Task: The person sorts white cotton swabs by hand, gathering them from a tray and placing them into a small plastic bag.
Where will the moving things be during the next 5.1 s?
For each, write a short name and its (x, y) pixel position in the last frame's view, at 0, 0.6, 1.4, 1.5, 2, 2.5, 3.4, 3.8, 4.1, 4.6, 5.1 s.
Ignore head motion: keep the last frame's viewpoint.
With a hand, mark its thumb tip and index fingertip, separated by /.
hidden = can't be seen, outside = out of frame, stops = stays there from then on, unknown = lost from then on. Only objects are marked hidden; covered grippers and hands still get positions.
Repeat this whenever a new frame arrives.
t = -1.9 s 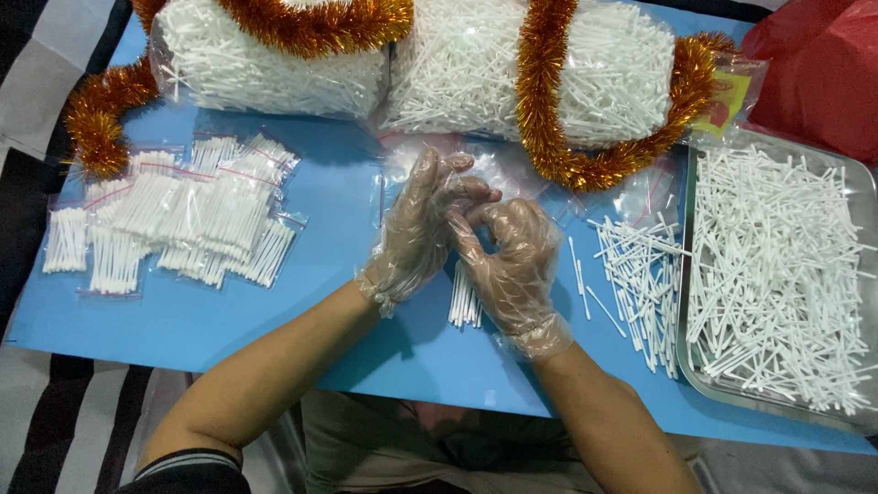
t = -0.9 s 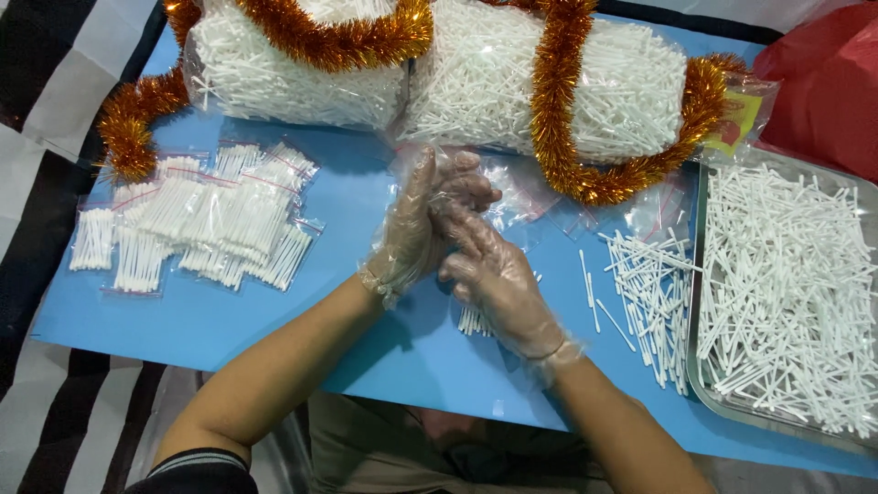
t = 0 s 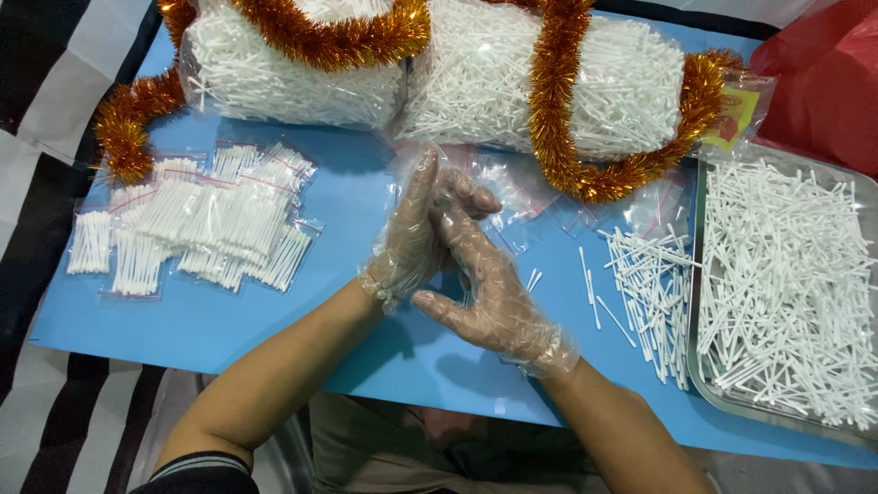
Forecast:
small clear zip bag: (449, 199) (454, 192) (454, 195) (451, 194) (444, 192) (445, 194) (484, 204) (491, 196) (472, 181) (483, 187) (484, 192)
pair of white cotton swabs: (532, 281) (532, 281) (532, 281) (532, 281) (532, 281) (532, 281) (475, 260) (468, 225) (460, 192) (489, 184) (485, 188)
left hand: (422, 152)/(463, 193) (437, 148)/(466, 158) (442, 151)/(468, 174) (437, 145)/(462, 169) (429, 145)/(452, 167) (431, 146)/(460, 170) (475, 158)/(504, 181) (489, 167)/(504, 168) (462, 140)/(494, 154) (459, 147)/(499, 167) (459, 149)/(502, 168)
right hand: (407, 299)/(424, 199) (406, 289)/(435, 183) (426, 290)/(452, 190) (427, 289)/(446, 198) (567, 212)/(556, 202) (517, 305)/(545, 293) (493, 266)/(489, 267) (474, 228)/(473, 236) (483, 224)/(473, 214) (486, 218)/(483, 212) (479, 234)/(473, 222)

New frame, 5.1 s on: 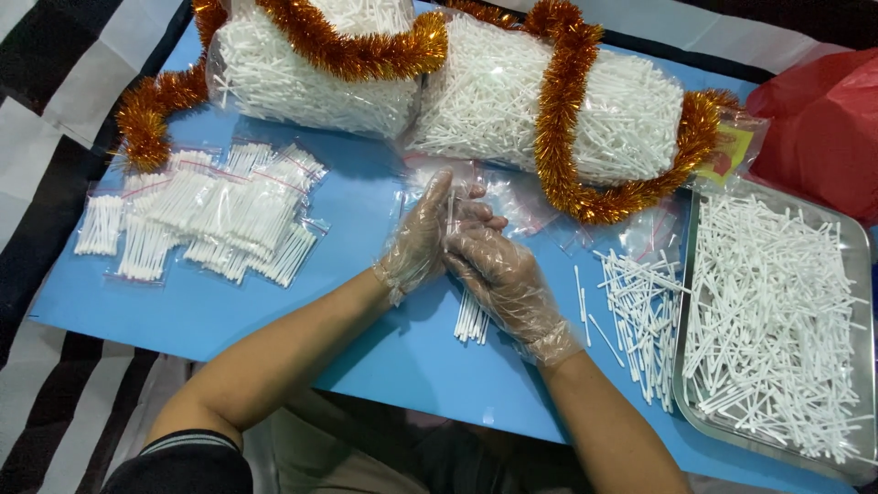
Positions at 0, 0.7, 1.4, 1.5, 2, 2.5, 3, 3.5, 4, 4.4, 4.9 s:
pair of white cotton swabs: (451, 210) (455, 207) (460, 210) (461, 209) (469, 213) (470, 218) (469, 207) (465, 207) (462, 212) stops
left hand: (440, 168)/(482, 190) (439, 172)/(475, 196) (460, 170)/(483, 200) (459, 170)/(480, 198) (465, 175)/(489, 177) (463, 174)/(488, 176) (446, 174)/(479, 179) (456, 172)/(484, 175) (456, 171)/(478, 168) (460, 177)/(481, 172) (463, 169)/(483, 164)
right hand: (449, 254)/(444, 242) (455, 238)/(465, 235) (460, 227)/(492, 216) (461, 227)/(483, 215) (479, 221)/(481, 214) (484, 225)/(482, 219) (473, 229)/(490, 211) (478, 230)/(480, 232) (461, 225)/(466, 215) (462, 222)/(461, 223) (462, 223)/(476, 216)

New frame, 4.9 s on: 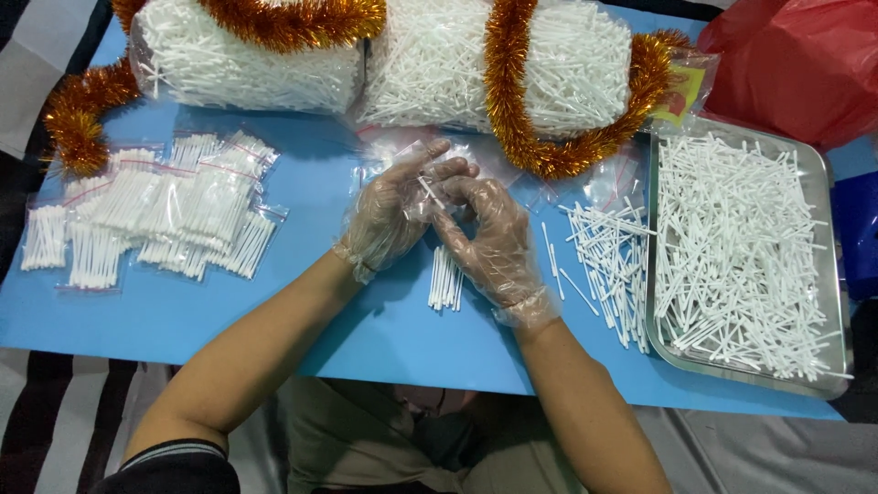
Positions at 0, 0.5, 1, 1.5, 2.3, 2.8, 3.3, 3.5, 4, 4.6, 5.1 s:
small clear zip bag: (428, 192) (425, 191) (435, 196) (441, 196) (436, 192) (440, 188) (437, 186) (436, 188) (445, 190) (453, 196) (455, 194)
small bunch of white cotton swabs: (446, 279) (446, 279) (446, 279) (446, 279) (458, 281) (460, 274) (458, 265) (458, 259) (452, 241) (458, 234) (458, 223)
left hand: (427, 148)/(448, 140) (430, 149)/(450, 139) (440, 155)/(461, 146) (442, 157)/(459, 146) (424, 149)/(451, 142) (420, 141)/(454, 143) (413, 140)/(452, 146) (410, 140)/(451, 145) (407, 143)/(456, 144) (435, 146)/(469, 143) (469, 166)/(482, 152)
right hand: (430, 201)/(444, 192) (432, 208)/(431, 191) (437, 212)/(441, 201) (442, 207)/(459, 199) (461, 290)/(476, 288) (469, 283)/(478, 288) (470, 277)/(474, 277) (470, 268)/(469, 267) (460, 255)/(455, 257) (465, 248)/(475, 239) (468, 223)/(479, 236)

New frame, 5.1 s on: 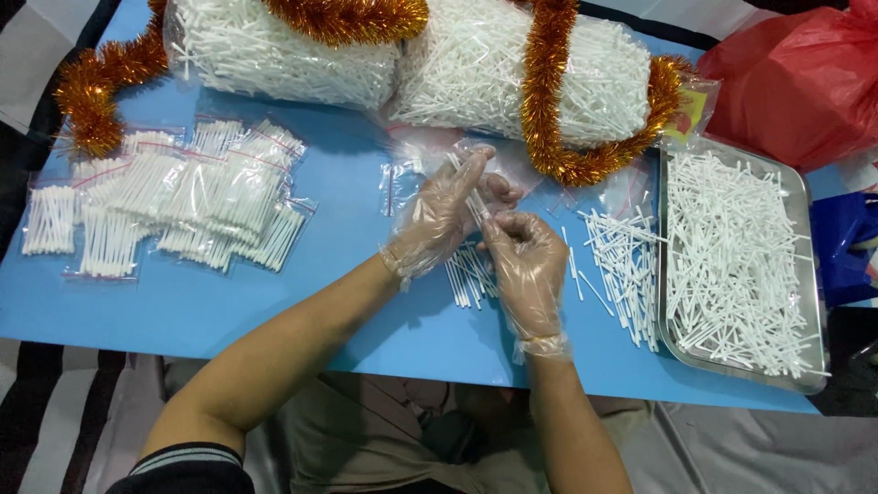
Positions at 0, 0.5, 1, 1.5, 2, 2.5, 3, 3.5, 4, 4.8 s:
small clear zip bag: (466, 185) (466, 184) (462, 180) (466, 185) (457, 183) (427, 150) (432, 151) (430, 149) (434, 147) (439, 150)
small bunch of white cotton swabs: (479, 210) (483, 217) (475, 202) (472, 209) (459, 193) (426, 151) (431, 152) (429, 149) (432, 148) (439, 151)
left hand: (484, 159)/(493, 147) (481, 174)/(475, 142) (479, 174)/(471, 144) (483, 174)/(484, 158) (474, 174)/(477, 156) (444, 135)/(444, 122) (450, 137)/(451, 122) (446, 132)/(447, 144) (450, 131)/(452, 120) (453, 133)/(455, 123)
right hand: (482, 213)/(489, 226) (478, 231)/(502, 207) (481, 214)/(482, 209) (480, 228)/(506, 218) (472, 206)/(513, 196) (420, 264)/(416, 248) (492, 262)/(476, 258) (429, 251)/(440, 218) (456, 264)/(466, 238) (479, 262)/(488, 269)

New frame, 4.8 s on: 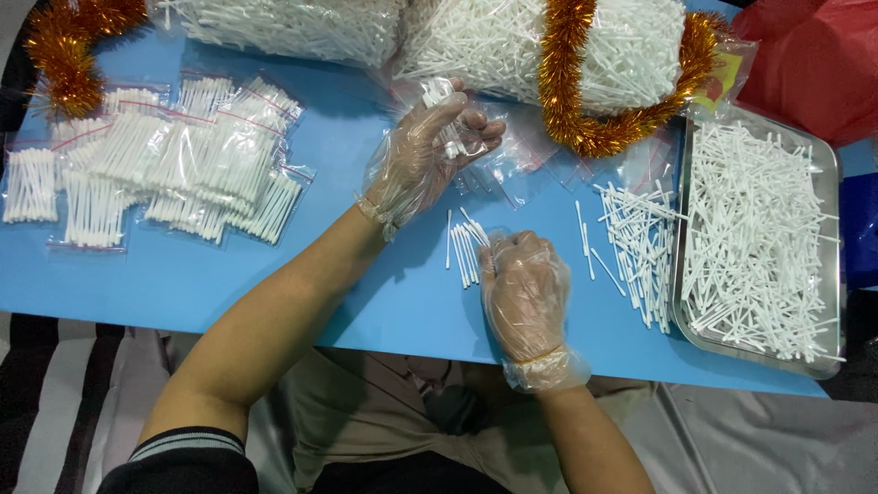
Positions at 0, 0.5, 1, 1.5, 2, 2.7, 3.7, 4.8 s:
small clear zip bag: (446, 117) (444, 119) (459, 131) (468, 142) (464, 143) (469, 142) (467, 149) (488, 158)
small bunch of white cotton swabs: (446, 118) (444, 120) (458, 131) hidden hidden hidden hidden hidden
small bunch of white cotton swabs: (476, 232) (476, 222) (480, 188) (482, 165) (480, 179) (476, 177) (474, 191) (489, 168)
left hand: (463, 98)/(465, 85) (457, 96)/(460, 85) (438, 85)/(476, 93) (482, 127)/(485, 112) (481, 124)/(482, 107) (483, 133)/(489, 120) (481, 130)/(487, 123) (506, 134)/(500, 136)
right hand: (487, 241)/(496, 248) (492, 241)/(494, 255) (487, 200)/(490, 215) (481, 175)/(484, 177) (484, 215)/(496, 191) (471, 210)/(485, 184) (473, 227)/(484, 218) (494, 195)/(515, 180)

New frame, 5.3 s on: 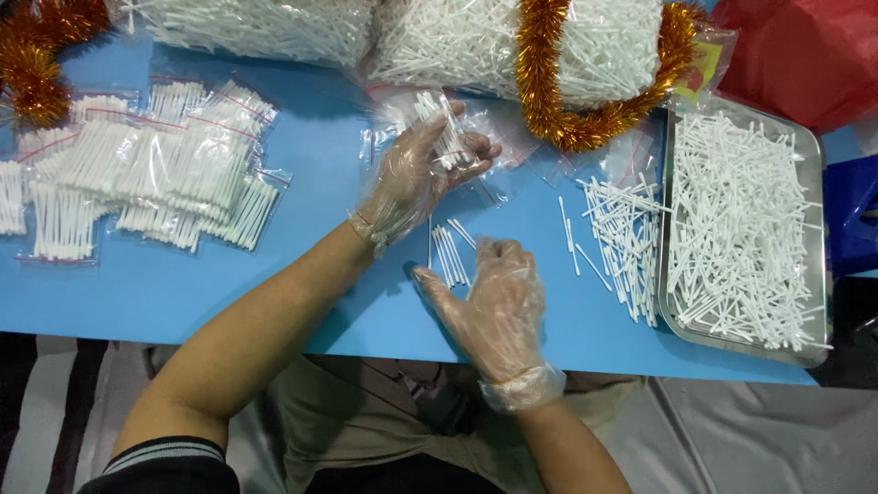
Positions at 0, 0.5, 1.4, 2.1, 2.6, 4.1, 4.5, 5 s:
small clear zip bag: (442, 130) (446, 132) (458, 143) (457, 145) (465, 146) (456, 165) (453, 160) (446, 149)
small bunch of white cotton swabs: (449, 257) (445, 236) (471, 178) (464, 175) (458, 176) (456, 175) (453, 169) (445, 156)
left hand: (449, 113)/(464, 105) (451, 116)/(466, 108) (465, 129)/(484, 113) (459, 134)/(476, 118) (469, 132)/(487, 120) (455, 121)/(473, 121) (449, 118)/(472, 109) (436, 108)/(459, 100)
right hand: (415, 271)/(481, 250) (455, 255)/(468, 266) (479, 193)/(475, 196) (461, 218)/(465, 197) (454, 216)/(453, 204) (457, 212)/(486, 162) (474, 211)/(516, 182) (436, 264)/(465, 252)

